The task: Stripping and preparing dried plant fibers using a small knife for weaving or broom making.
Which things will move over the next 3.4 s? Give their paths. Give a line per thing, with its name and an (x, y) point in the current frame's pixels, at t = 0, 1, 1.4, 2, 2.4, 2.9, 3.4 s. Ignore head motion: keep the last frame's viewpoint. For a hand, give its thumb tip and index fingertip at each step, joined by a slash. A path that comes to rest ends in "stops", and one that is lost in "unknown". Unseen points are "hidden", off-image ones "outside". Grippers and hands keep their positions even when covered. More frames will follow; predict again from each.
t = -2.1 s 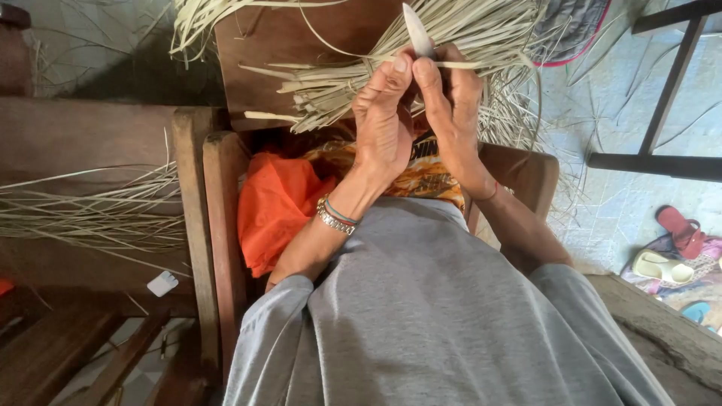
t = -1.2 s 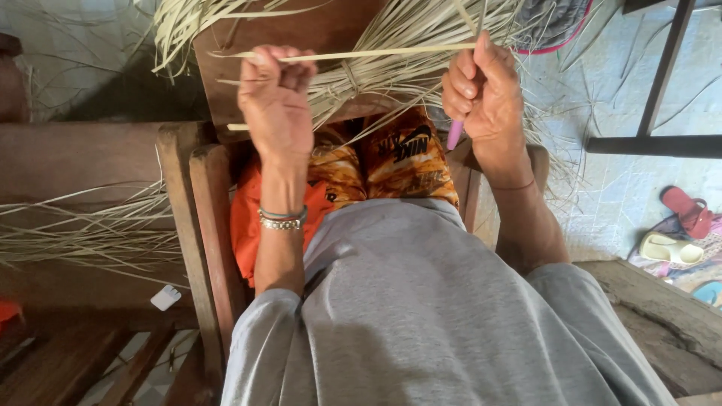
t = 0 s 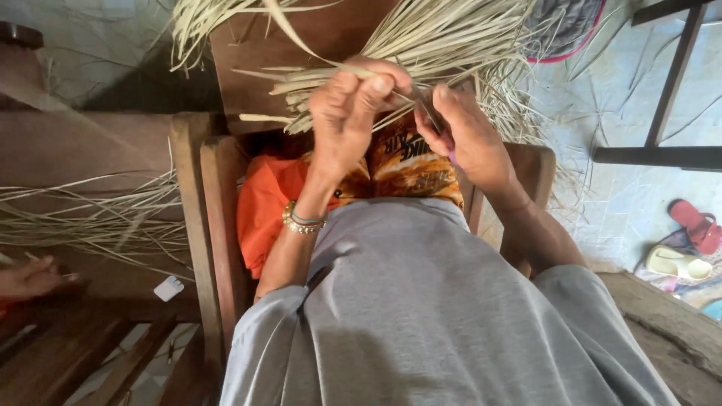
small knife with purple handle: (435, 122) (499, 53) (560, 50) (447, 101) (453, 130) (502, 50) (506, 49)
long dried fiber strip: (367, 76) (336, 130) (260, 158) (377, 108) (399, 124) (411, 107) (375, 118)
left hand: (385, 78)/(400, 82) (272, 125)/(288, 141) (174, 133)/(195, 148) (381, 121)/(398, 125) (399, 136)/(411, 148) (362, 155)/(369, 159) (298, 166)/(305, 177)
right hand: (437, 88)/(420, 134) (507, 14)/(494, 49) outside/(609, 10) (418, 101)/(405, 101) (432, 127)/(391, 118) (480, 29)/(467, 48) (488, 24)/(485, 38)

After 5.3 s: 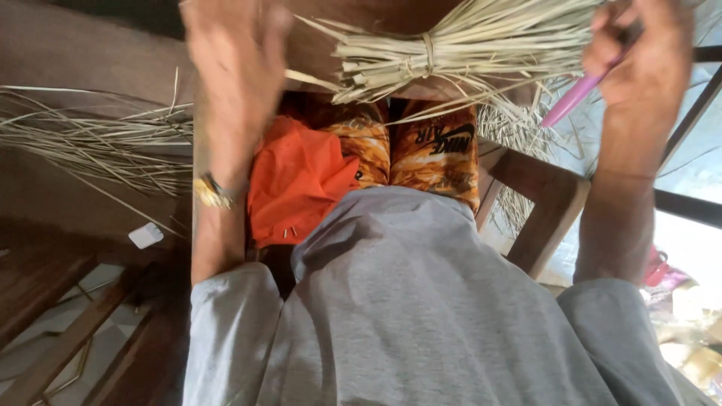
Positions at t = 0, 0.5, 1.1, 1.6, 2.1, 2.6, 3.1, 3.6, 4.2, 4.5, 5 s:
small knife with purple handle: (615, 59) (468, 171) (464, 153) (461, 143) (499, 138) (467, 126) (465, 138) (521, 140) (579, 106) (596, 107) (613, 112)
long dried fiber strip: hidden hidden (449, 102) (480, 125) (467, 101) (476, 109) (485, 117) (499, 148) (432, 89) (375, 53) (376, 35)
left hand: (277, 1)/outside (362, 127)/(370, 132) (426, 130)/(423, 126) (437, 146)/(441, 144) (428, 132)/(437, 135) (436, 134)/(447, 137) (466, 143)/(458, 163) (471, 165)/(481, 181) (348, 106)/(361, 88) (277, 64)/(280, 56) (165, 8)/(169, 4)
right hand: outside/(624, 20) (455, 153)/(441, 153) (456, 157)/(441, 159) (458, 144)/(444, 159) (499, 140)/(480, 153) (457, 131)/(453, 139) (460, 137)/(465, 169) (516, 158)/(504, 185) (599, 105)/(559, 142) (620, 98)/(578, 132) (637, 102)/(590, 133)

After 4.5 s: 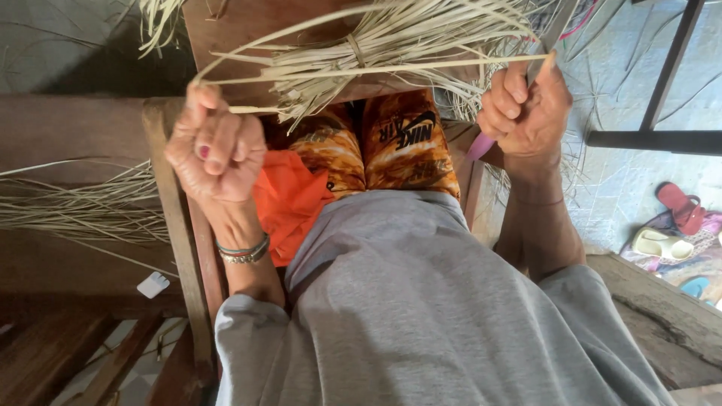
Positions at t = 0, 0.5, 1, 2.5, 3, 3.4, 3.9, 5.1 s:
small knife with purple handle: (530, 72) (551, 72) (456, 79) (442, 222) (536, 62) (483, 76) (446, 102) (509, 93)
long dried fiber strip: (293, 76) (292, 58) (446, 77) (428, 46) (439, 53) (450, 70) (447, 92) (369, 100)
left hand: (207, 107)/(202, 100) (102, 82)/(101, 79) (440, 89)/(449, 77) (392, 30)/(404, 16) (415, 67)/(419, 68) (422, 83)/(426, 84) (433, 113)/(429, 131) (224, 126)/(221, 141)
right hand: (551, 58)/(521, 101) (570, 58)/(535, 99) (459, 80)/(459, 121) (437, 219)/(442, 224) (518, 52)/(547, 85) (469, 78)/(487, 97) (451, 107)/(447, 136) (527, 77)/(502, 118)

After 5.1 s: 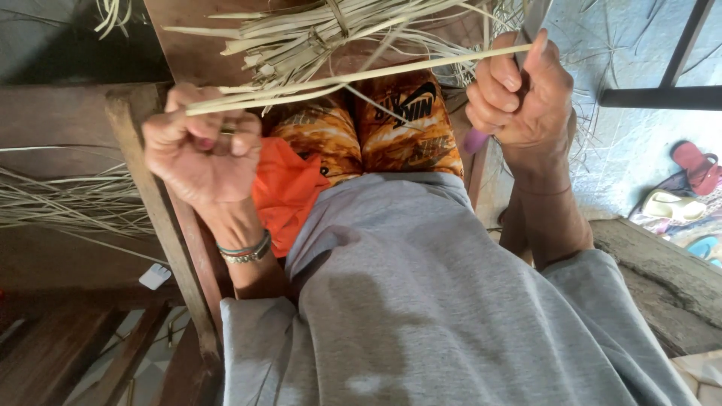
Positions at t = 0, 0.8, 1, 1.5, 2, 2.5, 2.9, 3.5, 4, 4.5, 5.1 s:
small knife with purple handle: (520, 59) (580, 42) (498, 56) outside outside (528, 31) (482, 76) (533, 47) (533, 45) (504, 54) (499, 30)
long dried fiber strip: (355, 77) (577, 5) (368, 35) (361, 34) (381, 11) outside (284, 45) (370, 107) (385, 115) (425, 166) (414, 170)
left hand: (193, 116)/(192, 133) (20, 54)/(46, 63) (424, 61)/(433, 39) outside outside/(464, 1) outside outside (445, 52)/(460, 47) (458, 83)/(458, 91) (442, 72)/(448, 72) (442, 94)/(440, 101)
right hand: (542, 38)/(512, 89) (626, 11)/(577, 63) (536, 9)/(500, 53) (486, 0)/(487, 30) (481, 0)/(497, 36) outside/(514, 26) (458, 73)/(448, 90) (490, 25)/(478, 42) outside/(538, 15) (468, 43)/(466, 57) (475, 26)/(482, 33)

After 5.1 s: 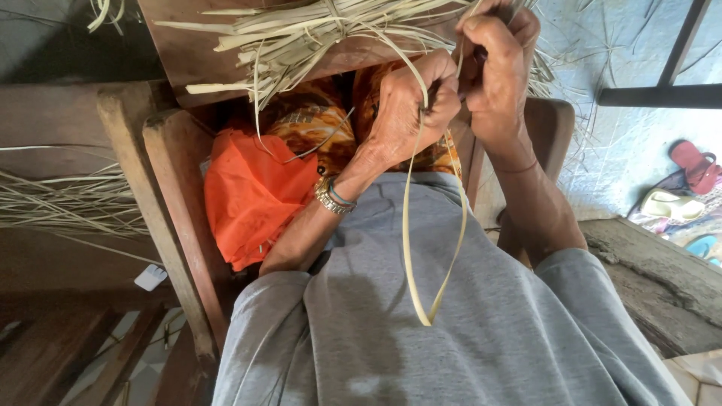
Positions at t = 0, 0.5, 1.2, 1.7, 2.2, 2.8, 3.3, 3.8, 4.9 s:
small knife with purple handle: (494, 28) (482, 44) (480, 59) (483, 64) (483, 94) (501, 51) (504, 37) (505, 22) hidden
long dried fiber strip: (411, 169) (374, 158) (361, 105) (392, 174) (387, 181) (386, 144) (398, 169) (401, 175) (343, 196)
left hand: (437, 92)/(435, 100) (432, 81)/(429, 97) (451, 38)/(453, 42) (444, 26)/(440, 37) outside/(408, 23) (453, 58)/(458, 68) (446, 90)/(445, 100) (445, 112)/(440, 115) (377, 186)/(370, 200)
right hand: (470, 24)/(478, 31) outside/(456, 11) (446, 43)/(461, 68) (444, 65)/(452, 85) (448, 94)/(448, 113) (471, 40)/(472, 53) (474, 48)/(472, 55) (479, 27)/(473, 46) unknown

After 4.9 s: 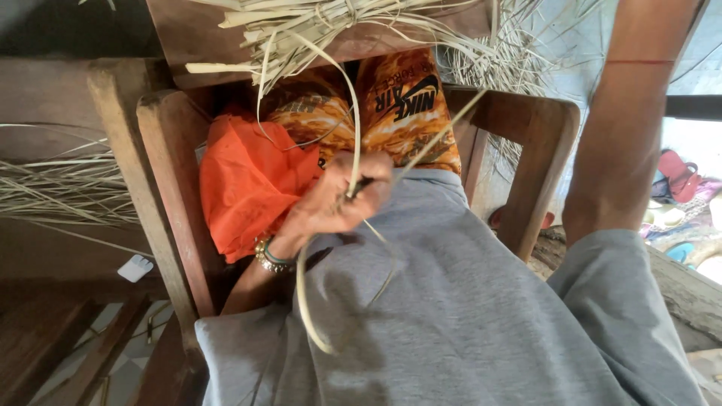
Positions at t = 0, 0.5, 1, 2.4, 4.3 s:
small knife with purple handle: hidden (460, 88) (421, 98) (465, 50) (410, 127)
long dried fiber strip: (350, 194) (345, 141) (373, 148) (323, 155) (363, 146)
left hand: (385, 185)/(377, 198) (392, 103)/(393, 111) (393, 116)/(404, 125) (352, 149)/(343, 167) (385, 121)/(376, 118)

